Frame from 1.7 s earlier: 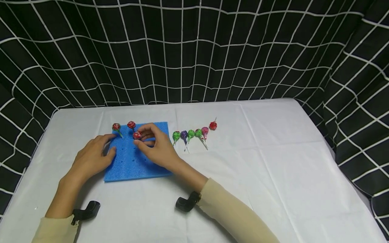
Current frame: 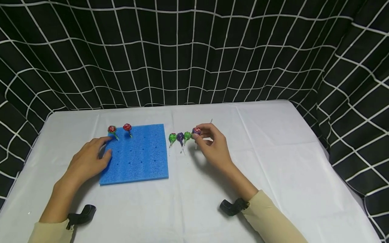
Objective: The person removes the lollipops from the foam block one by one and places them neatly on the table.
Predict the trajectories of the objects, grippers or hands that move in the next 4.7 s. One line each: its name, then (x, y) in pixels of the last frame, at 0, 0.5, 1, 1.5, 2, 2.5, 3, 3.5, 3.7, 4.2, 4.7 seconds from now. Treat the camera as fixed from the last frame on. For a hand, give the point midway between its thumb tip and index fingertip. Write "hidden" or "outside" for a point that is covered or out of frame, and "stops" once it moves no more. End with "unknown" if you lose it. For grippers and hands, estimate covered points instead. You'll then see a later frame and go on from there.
purple and red wrapped lollipop: (196, 132) (210, 131) (216, 129) stops
right hand: (204, 131) (215, 130) (222, 129) (221, 128) (221, 130) (224, 129) (224, 124) (215, 125) (209, 126) (187, 126) (166, 127)

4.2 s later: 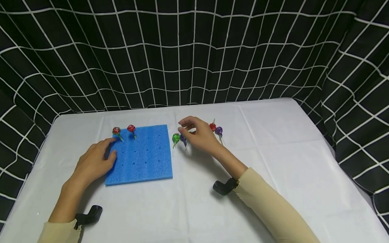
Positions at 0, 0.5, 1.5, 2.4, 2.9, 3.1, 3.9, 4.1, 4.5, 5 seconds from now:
red lollipop with yellow stick: (131, 128) (131, 128) (131, 128) (130, 129) (130, 130) (131, 129) (136, 126) (140, 124) (152, 124) (175, 124)
right hand: (190, 127) (170, 127) (146, 127) (143, 129) (143, 129) (144, 129) (149, 125) (153, 123) (163, 124) (184, 124)

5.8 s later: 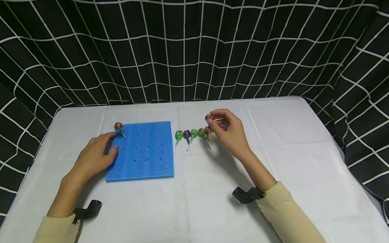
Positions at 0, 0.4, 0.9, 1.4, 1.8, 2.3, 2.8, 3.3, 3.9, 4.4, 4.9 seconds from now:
red lollipop with yellow stick: (209, 118) (221, 117) (230, 118) (231, 123) (231, 124) (231, 126) (231, 128) (229, 127) hidden hidden (229, 127)
right hand: (215, 118) (226, 117) (233, 117) (235, 121) (235, 122) (235, 124) (237, 124) (236, 126) (232, 120) (216, 117) (196, 121)

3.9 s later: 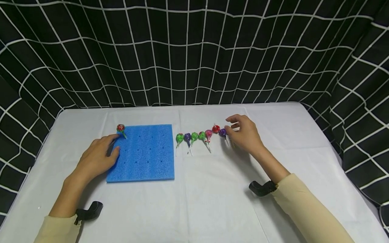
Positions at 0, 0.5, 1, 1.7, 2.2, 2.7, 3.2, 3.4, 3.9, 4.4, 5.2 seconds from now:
green and red wrapped lollipop: (120, 128) (120, 128) (120, 128) (120, 128) (120, 128) (120, 128) (121, 128) (120, 128) (119, 129) (118, 126) (151, 127)
right hand: (232, 124) (216, 121) (196, 124) (169, 129) (154, 130) (142, 129) (138, 128) (136, 128) (135, 129) (133, 127) (163, 129)

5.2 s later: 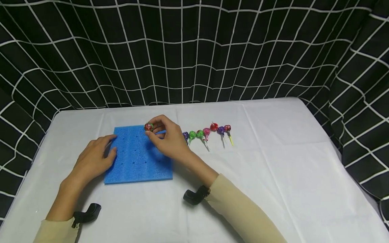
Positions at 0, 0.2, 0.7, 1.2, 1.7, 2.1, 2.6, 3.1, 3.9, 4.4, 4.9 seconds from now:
green and red wrapped lollipop: (148, 127) (158, 128) (185, 125) (206, 126) (218, 126) (222, 124) (229, 122) (231, 123) (236, 125) (235, 127) (234, 128)
right hand: (160, 128) (169, 129) (194, 126) (213, 127) (225, 127) (228, 125) (234, 121) (235, 123) (240, 125) stops

